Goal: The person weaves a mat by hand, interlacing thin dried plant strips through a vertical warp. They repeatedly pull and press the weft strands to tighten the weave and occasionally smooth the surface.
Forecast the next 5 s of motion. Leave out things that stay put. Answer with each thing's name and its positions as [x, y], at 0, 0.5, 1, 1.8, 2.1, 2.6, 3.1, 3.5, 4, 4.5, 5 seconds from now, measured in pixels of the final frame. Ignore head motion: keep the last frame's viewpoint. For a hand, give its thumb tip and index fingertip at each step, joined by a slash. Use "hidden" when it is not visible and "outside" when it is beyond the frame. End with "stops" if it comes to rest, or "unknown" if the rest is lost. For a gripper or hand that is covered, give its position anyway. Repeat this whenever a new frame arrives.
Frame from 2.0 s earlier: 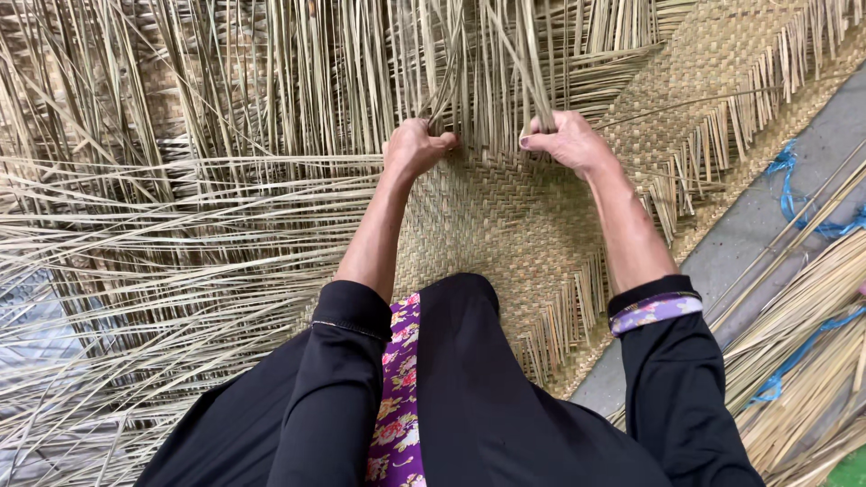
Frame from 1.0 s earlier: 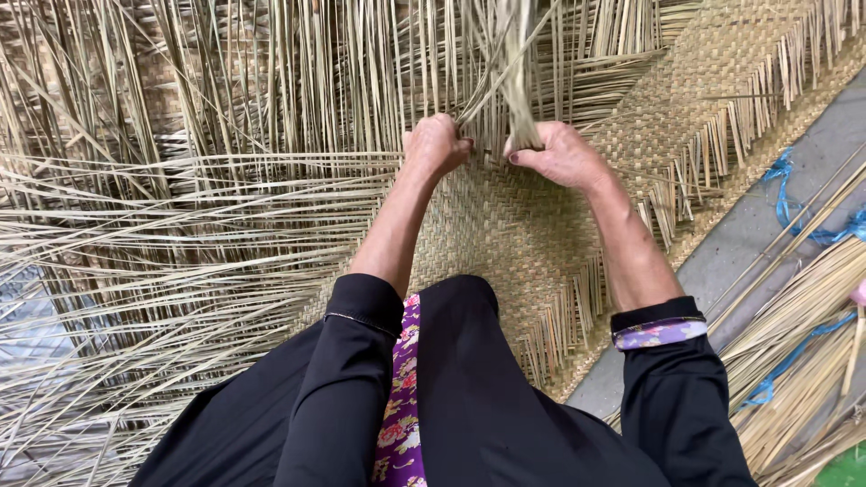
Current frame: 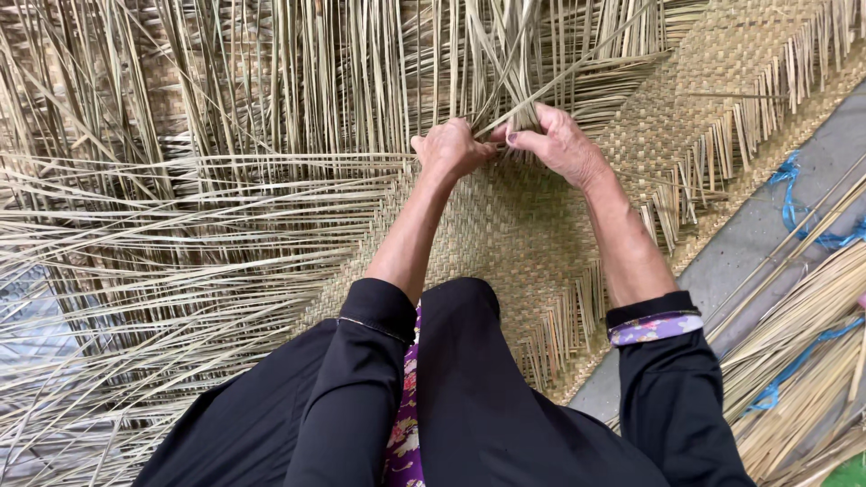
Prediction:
bunch of dried plant strips: [511, 74] [525, 74] [496, 79] [497, 74] [491, 75] stops
left hand: [481, 137]/[476, 133] [512, 116]/[510, 131] [476, 146]/[456, 127] [450, 117]/[448, 103] [398, 150]/[403, 148] [374, 139]/[383, 134] [366, 123]/[370, 121] [37, 236]/[57, 222] [281, 174]/[281, 147] [406, 156]/[413, 131] [408, 143]/[416, 135]
right hand: [514, 139]/[508, 129] [527, 61]/[527, 50] [587, 70]/[604, 54] [506, 189]/[516, 147] [507, 185]/[519, 149] [505, 186]/[519, 149] [508, 186]/[520, 150] [506, 190]/[519, 154] [509, 194]/[521, 158] [567, 187]/[567, 166] [584, 132]/[577, 138]

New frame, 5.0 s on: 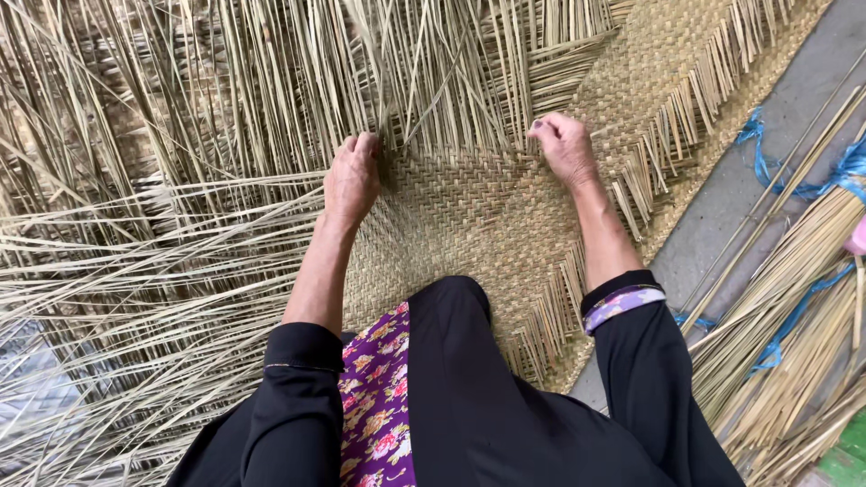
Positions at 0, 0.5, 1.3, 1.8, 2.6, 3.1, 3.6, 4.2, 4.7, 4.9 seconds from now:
left hand: [368, 159]/[375, 150] [377, 156]/[378, 152] [382, 148]/[381, 154] [379, 159]/[378, 156] [390, 157]/[393, 146] [399, 158]/[402, 158] [406, 145]/[400, 155] [404, 140]/[408, 139] [417, 140]/[411, 144] [424, 137]/[422, 142]
right hand: [538, 124]/[532, 131] [527, 133]/[529, 131] [512, 141]/[514, 139] [522, 141]/[522, 140] [518, 150]/[514, 145] [507, 131]/[510, 132] [505, 138]/[501, 139] [506, 138]/[503, 135] [502, 141]/[507, 141] [514, 140]/[517, 137]

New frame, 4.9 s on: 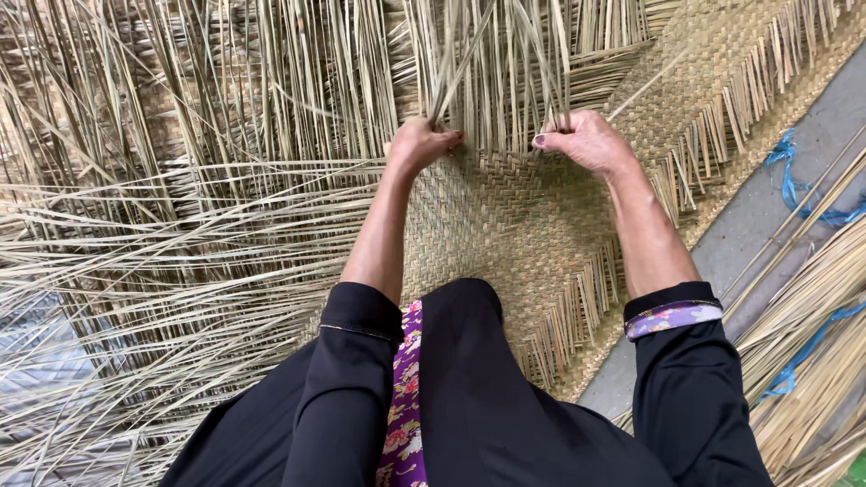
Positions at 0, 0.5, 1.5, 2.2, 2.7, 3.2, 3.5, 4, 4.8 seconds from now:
bunch of dried plant strips: [495, 74] [484, 73] [496, 70] [492, 74] [527, 59] [493, 70] [483, 79] stops
left hand: [451, 134]/[448, 139] [450, 137]/[454, 129] [476, 133]/[473, 133] [485, 148]/[475, 150] [511, 96]/[515, 98] [457, 149]/[449, 130] [410, 139]/[402, 122] [311, 166]/[302, 159] [195, 222]/[137, 211]
right hand: [543, 143]/[546, 139] [526, 139]/[530, 146] [517, 138]/[522, 133] [497, 134]/[504, 138] [534, 67]/[538, 61] [573, 42]/[601, 20] [504, 187]/[514, 154] [503, 198]/[517, 158] [532, 204]/[551, 165]

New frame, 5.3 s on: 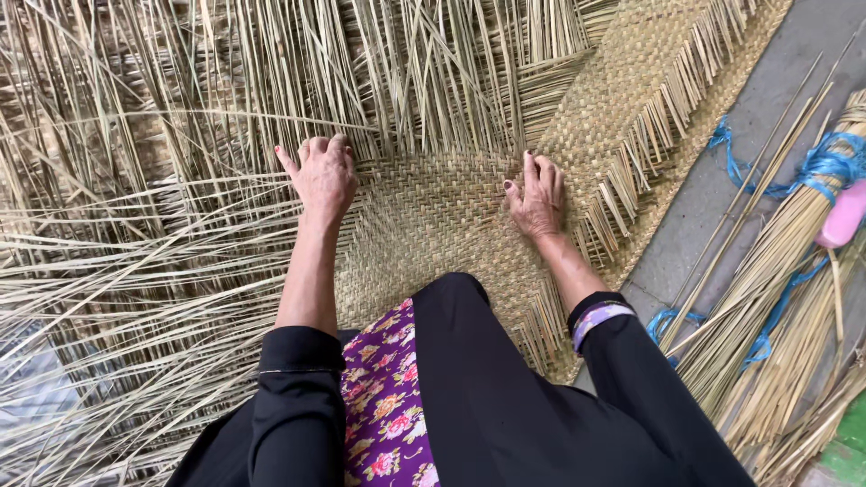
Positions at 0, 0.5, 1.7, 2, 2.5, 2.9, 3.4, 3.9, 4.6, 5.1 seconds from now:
left hand: [344, 158]/[342, 138] [345, 152]/[348, 152] [465, 186]/[472, 171] [488, 172]/[485, 161] [464, 164]/[467, 163] [452, 168]/[459, 171] [453, 135]/[456, 146] [444, 149]/[447, 156] [435, 190]/[448, 194] [426, 165]/[441, 172]
right hand: [505, 185]/[526, 152] [515, 187]/[524, 158] [515, 192]/[523, 164] [511, 191]/[522, 161] [502, 196]/[514, 165] stops

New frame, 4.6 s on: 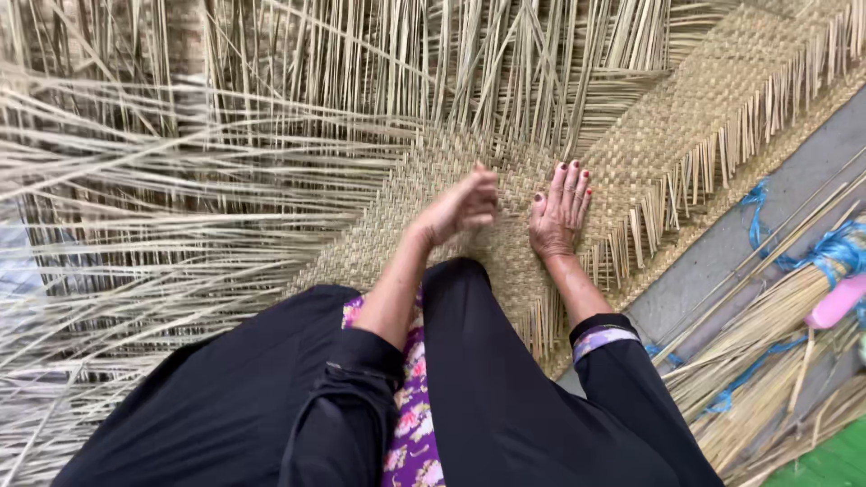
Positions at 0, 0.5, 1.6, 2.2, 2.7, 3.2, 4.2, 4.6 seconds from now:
left hand: [482, 169]/[487, 176] [479, 140]/[486, 151] [467, 105]/[470, 121] [451, 161]/[464, 172] [435, 154]/[449, 161] [418, 129]/[443, 137] [423, 115]/[433, 122] [411, 130]/[422, 139]

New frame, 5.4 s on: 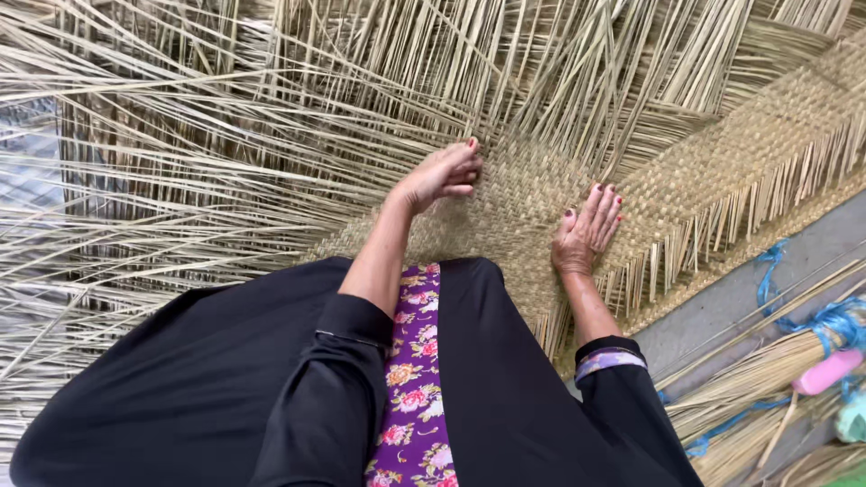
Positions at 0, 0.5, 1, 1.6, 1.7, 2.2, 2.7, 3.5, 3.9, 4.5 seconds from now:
left hand: [462, 140]/[470, 144] [484, 109]/[479, 117] [472, 109]/[470, 122] [447, 121]/[452, 134] [443, 147]/[448, 153] [443, 155]/[448, 155] [445, 125]/[445, 129] [474, 224]/[476, 203] [489, 242]/[491, 200] [491, 240]/[490, 195]
right hand: [571, 214]/[598, 187] [570, 213]/[598, 186] [568, 213]/[596, 186] [570, 212]/[598, 185] [569, 212]/[596, 185] [568, 213]/[596, 186] [570, 211]/[598, 185] [516, 247]/[524, 223] [512, 229]/[521, 214] [515, 227]/[517, 212]

